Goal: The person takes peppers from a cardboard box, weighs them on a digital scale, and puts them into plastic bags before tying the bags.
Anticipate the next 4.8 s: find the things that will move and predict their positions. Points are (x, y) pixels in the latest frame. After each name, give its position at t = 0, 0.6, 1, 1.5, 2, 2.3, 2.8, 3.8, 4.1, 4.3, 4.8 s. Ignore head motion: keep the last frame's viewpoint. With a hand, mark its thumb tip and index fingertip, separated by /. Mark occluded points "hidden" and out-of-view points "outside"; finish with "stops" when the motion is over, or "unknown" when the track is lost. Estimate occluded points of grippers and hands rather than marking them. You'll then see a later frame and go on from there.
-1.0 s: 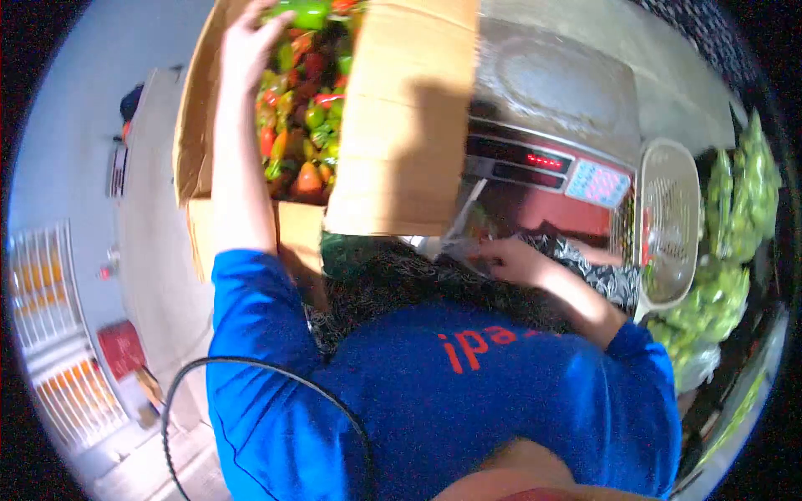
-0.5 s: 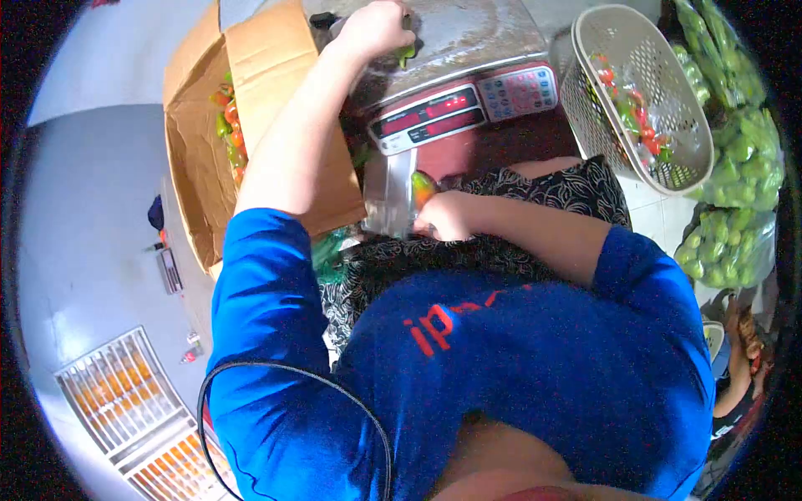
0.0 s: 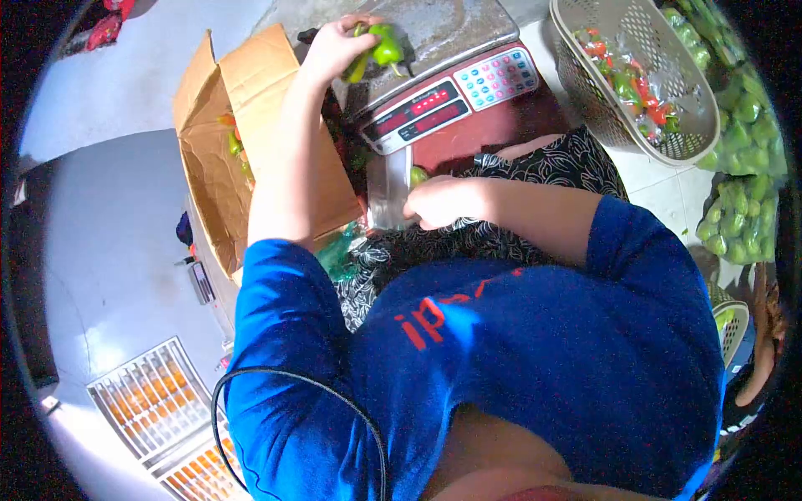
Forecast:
bunch of green and yellow peppers: (377, 48) (401, 288) (415, 303) (410, 297) (362, 250) (344, 229) (348, 235) (355, 234) (363, 234) (371, 239) (397, 225)
small clear plastic bag with peppers: (417, 182) (403, 218) (403, 218) (403, 218) (403, 218) (403, 218) (403, 218) (403, 218) (403, 218) (403, 218) (417, 206)
left hand: (375, 43)/(375, 29) (387, 294)/(409, 259) (408, 307)/(430, 276) (402, 297)/(423, 264) (345, 248)/(354, 220) (326, 225)/(333, 198) (329, 230)/(336, 202) (337, 229)/(345, 202) (347, 228)/(356, 203) (353, 230)/(362, 204) (386, 217)/(390, 197)
right hand: (429, 225)/(415, 219) (463, 124)/(465, 104) (520, 128)/(499, 87) (508, 113)/(504, 95) (519, 125)/(511, 86) (507, 114)/(514, 91) (513, 119)/(507, 77) (527, 139)/(521, 129) (523, 137)/(525, 130) (510, 135)/(519, 123) (433, 216)/(433, 208)

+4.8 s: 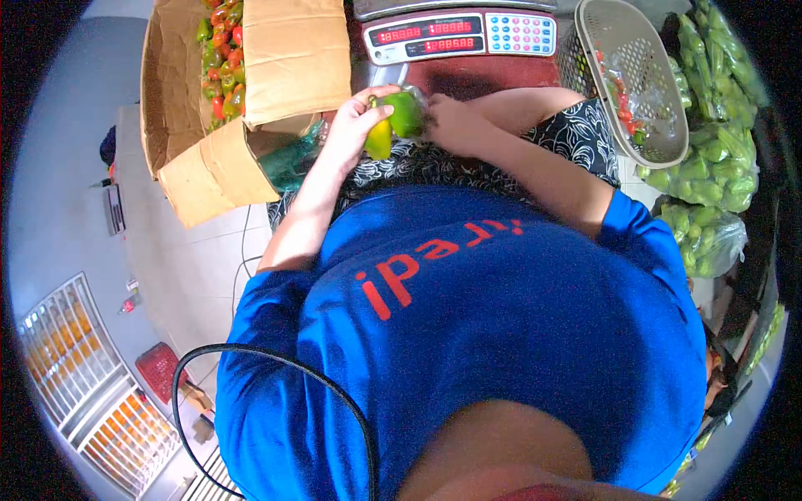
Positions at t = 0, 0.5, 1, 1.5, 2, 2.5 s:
bunch of green and yellow peppers: (396, 121) (405, 118) (411, 124) (394, 103) (415, 93) (426, 86)
small clear plastic bag with peppers: (420, 110) (425, 105) (422, 104) (434, 102) (421, 94) (447, 93)
left hand: (389, 108)/(397, 91) (397, 97)/(408, 88) (426, 101)/(425, 89) (381, 68)/(401, 72) (414, 79)/(379, 59) (424, 88)/(408, 53)
right hand: (427, 130)/(425, 124) (431, 97)/(411, 77) (431, 104)/(402, 79) (436, 88)/(417, 70) (430, 95)/(412, 70) (447, 90)/(423, 58)

